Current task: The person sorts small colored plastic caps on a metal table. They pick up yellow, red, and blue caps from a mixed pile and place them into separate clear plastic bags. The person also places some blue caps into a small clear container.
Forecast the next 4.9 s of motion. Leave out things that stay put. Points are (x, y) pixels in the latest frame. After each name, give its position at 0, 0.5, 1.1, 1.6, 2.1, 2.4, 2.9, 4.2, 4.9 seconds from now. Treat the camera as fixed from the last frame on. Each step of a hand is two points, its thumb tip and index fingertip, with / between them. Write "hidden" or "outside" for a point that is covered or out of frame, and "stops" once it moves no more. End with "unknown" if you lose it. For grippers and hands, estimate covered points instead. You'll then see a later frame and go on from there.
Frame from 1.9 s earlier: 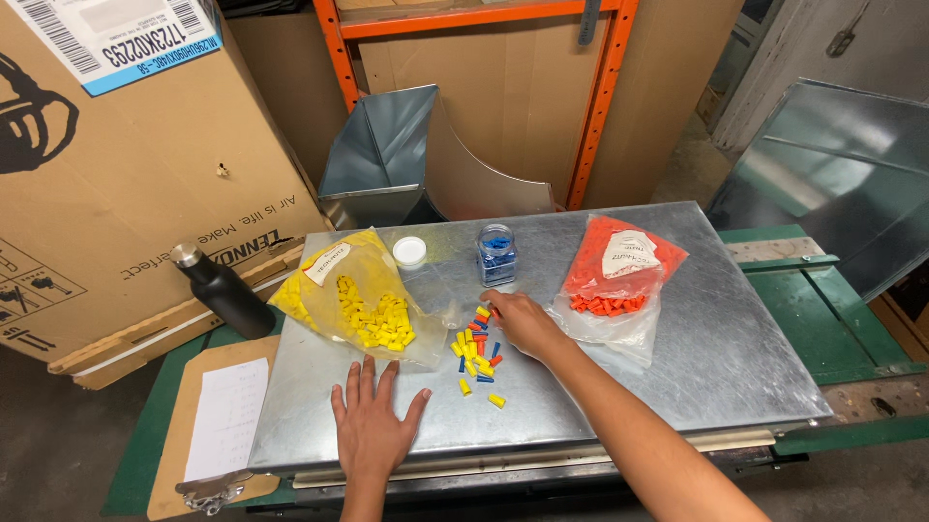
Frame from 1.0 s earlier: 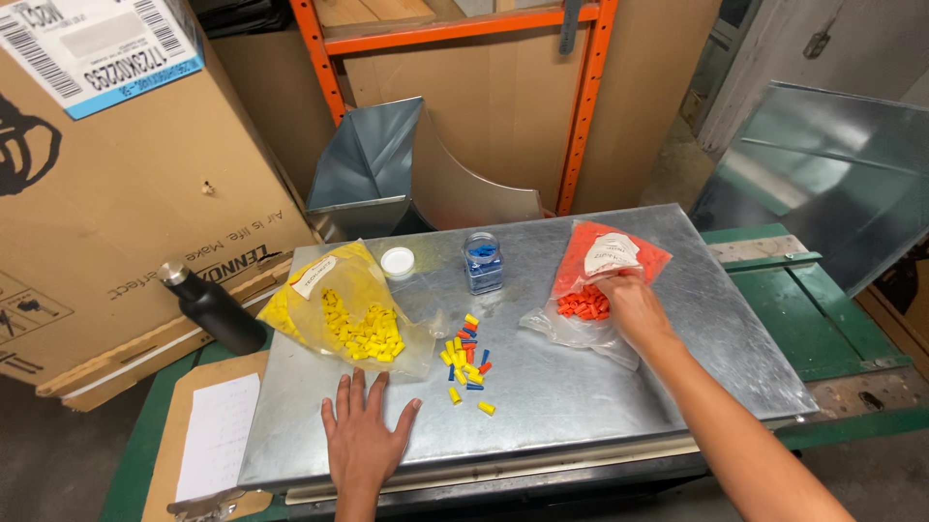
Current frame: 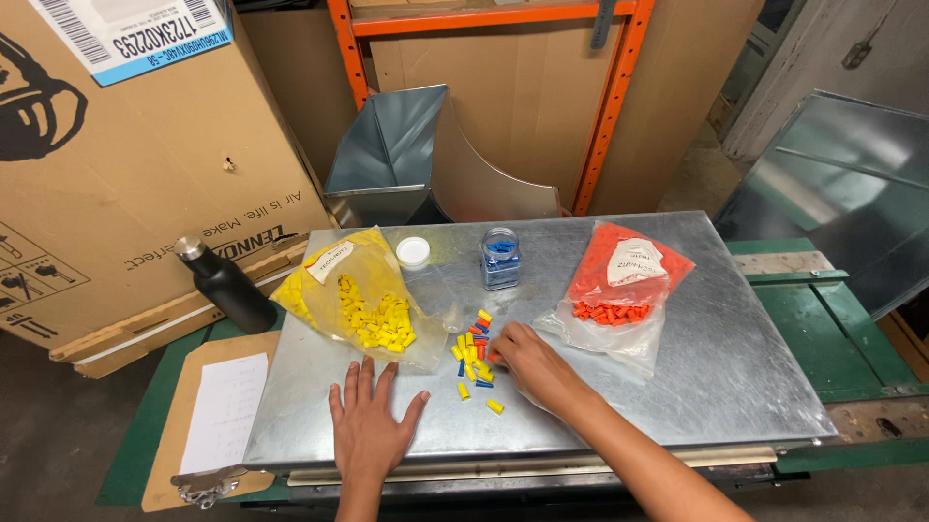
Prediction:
red plastic cap: (493, 357) (377, 345) stops
blue plastic cap: (499, 354) (499, 354) (515, 367) (504, 219) hidden hidden hidden hidden hidden
yellow plastic cap: (483, 316) (483, 316) (483, 316) (483, 316) (483, 316) (478, 314) (435, 310) hidden hidden
right hand: (499, 361)/(495, 361) (416, 335)/(388, 321) (519, 369)/(510, 364) (512, 222)/(505, 217) (496, 276)/(482, 275) (499, 324)/(468, 309) (434, 317)/(425, 302) (501, 332)/(473, 325) (621, 304)/(611, 298)

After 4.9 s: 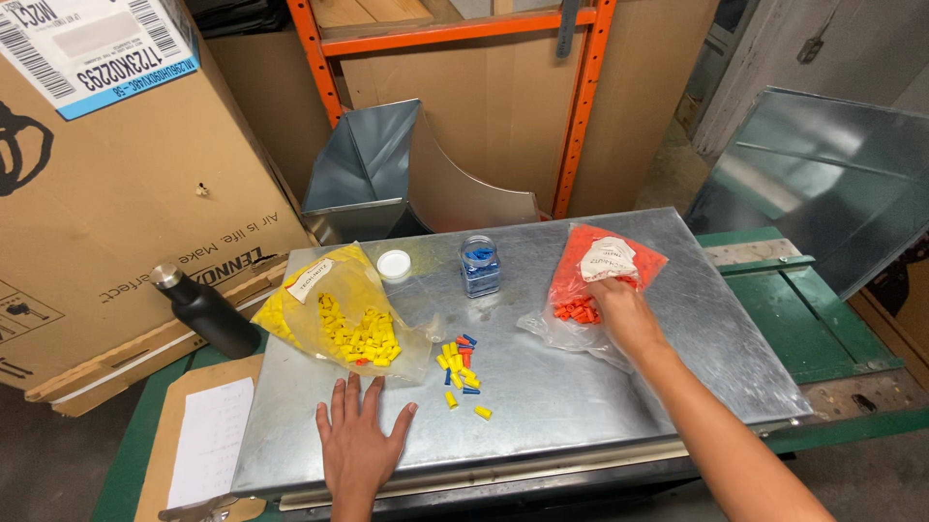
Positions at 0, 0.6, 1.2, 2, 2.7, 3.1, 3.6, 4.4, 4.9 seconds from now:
blue plastic cap: (469, 339) (469, 339) (469, 339) (469, 339) (474, 337) (468, 228) hidden hidden hidden
blue plastic cap: (466, 347) (466, 347) (466, 347) (466, 347) (466, 347) (466, 347) (466, 347) (488, 343) (475, 225)
right hand: (599, 303)/(589, 298) (481, 341)/(452, 338) (471, 346)/(456, 343) (612, 325)/(591, 309) (498, 339)/(478, 341) (482, 232)/(479, 225) (479, 271)/(465, 256) (486, 356)/(488, 346) (476, 225)/(482, 225)

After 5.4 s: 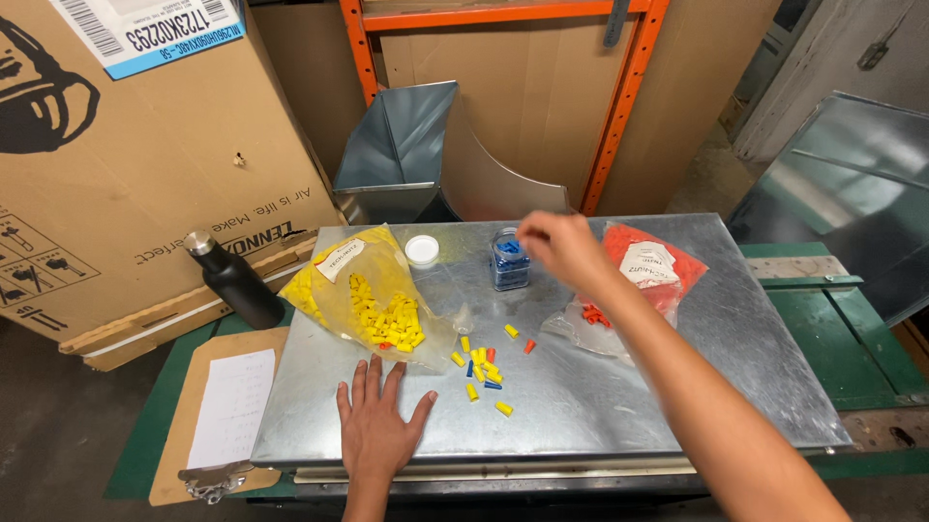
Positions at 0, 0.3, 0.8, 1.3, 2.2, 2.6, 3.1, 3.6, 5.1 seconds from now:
yellow plastic cap: (511, 331) (511, 331) (511, 331) (511, 331) (412, 330) (404, 320) hidden hidden hidden
red plastic cap: (489, 354) (489, 354) (489, 354) (489, 354) hidden hidden (485, 357) (505, 351) (538, 372)
right hand: (528, 241)/(521, 243) (522, 363)/(526, 343) (601, 356)/(589, 357) (655, 330)/(616, 296) (416, 338)/(406, 328) (417, 327)/(400, 326) (487, 367)/(479, 367) (502, 371)/(510, 368) (537, 379)/(531, 369)

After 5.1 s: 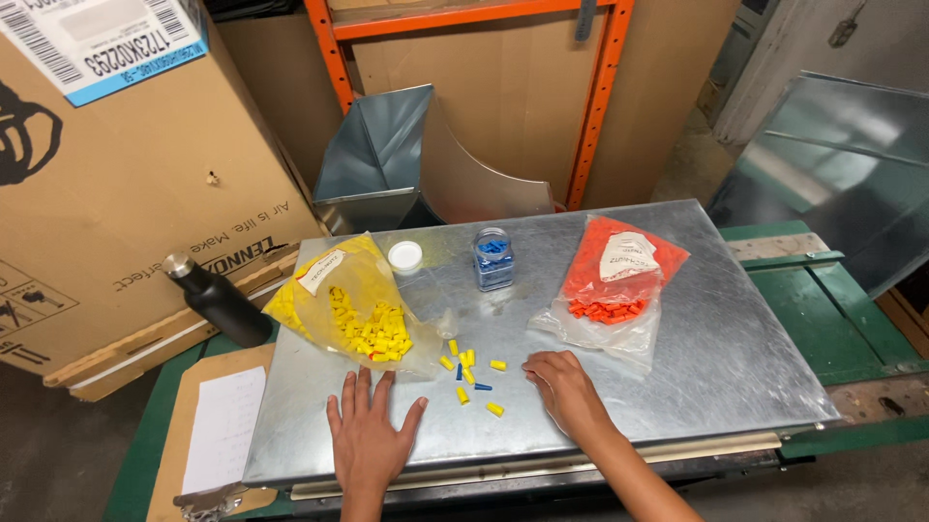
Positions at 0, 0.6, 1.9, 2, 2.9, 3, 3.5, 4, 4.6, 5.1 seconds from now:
yellow plastic cap: (498, 364) (498, 364) (383, 326) (376, 326) hidden hidden hidden hidden hidden hidden
yellow plastic cap: (493, 409) (493, 409) hidden hidden (498, 407) (483, 388) (387, 348) hidden hidden hidden
left hand: (421, 399)/(388, 371) (422, 399)/(389, 371) (420, 398)/(388, 369) (420, 397)/(388, 370) (420, 397)/(387, 371) (420, 398)/(386, 371) (420, 398)/(387, 370) (422, 400)/(388, 374) (476, 402)/(466, 388) (385, 334)/(405, 317)
right hand: (529, 378)/(523, 368) (644, 301)/(626, 284) (386, 332)/(382, 326) (381, 331)/(377, 330) (498, 413)/(500, 409) (481, 395)/(487, 391) (391, 346)/(384, 345) (636, 373)/(636, 364) (674, 366)/(705, 338) (674, 365)/(705, 341)

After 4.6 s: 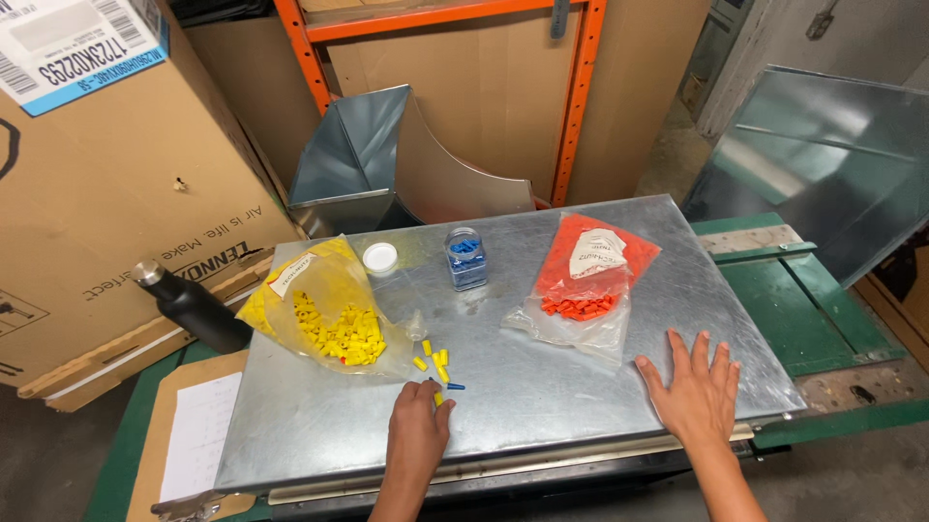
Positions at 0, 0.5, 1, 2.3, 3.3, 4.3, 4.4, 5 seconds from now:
yellow plastic cap: (420, 362) (420, 362) (420, 362) (420, 362) (420, 362) (420, 362) (420, 362) (453, 340)
left hand: (449, 402)/(439, 388) (352, 337)/(373, 319) (357, 335)/(364, 333) (344, 338)/(352, 332) (470, 355)/(442, 328) (458, 353)/(463, 333) (468, 357)/(466, 323) (450, 351)/(446, 349)

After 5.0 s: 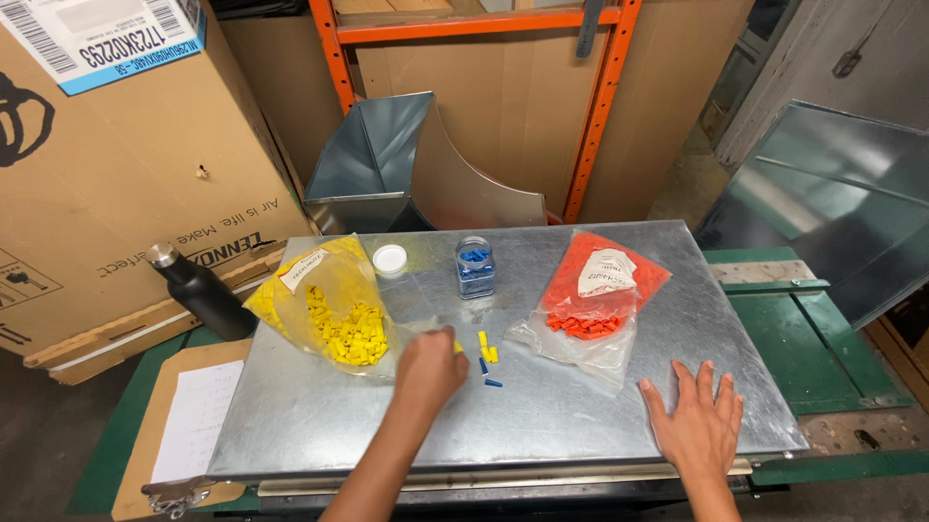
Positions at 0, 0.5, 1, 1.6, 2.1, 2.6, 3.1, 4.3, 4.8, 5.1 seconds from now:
blue plastic cap: (482, 365) (482, 365) (484, 361) (477, 300) (472, 247) hidden hidden hidden hidden hidden
blue plastic cap: (493, 383) (493, 383) (493, 383) (493, 383) (493, 383) (491, 373) (488, 364) hidden hidden hidden
yellow plastic cap: (493, 354) (493, 354) (493, 354) (493, 354) (493, 354) (493, 354) (493, 354) (493, 354) (510, 363) hidden
left hand: (454, 357)/(449, 355) (349, 350)/(357, 344) (491, 373)/(469, 365) (470, 355)/(464, 345) (474, 247)/(462, 258) (502, 386)/(492, 361) (478, 390)/(487, 384) (510, 348)/(509, 342) (508, 371)/(522, 367) (400, 331)/(405, 335)

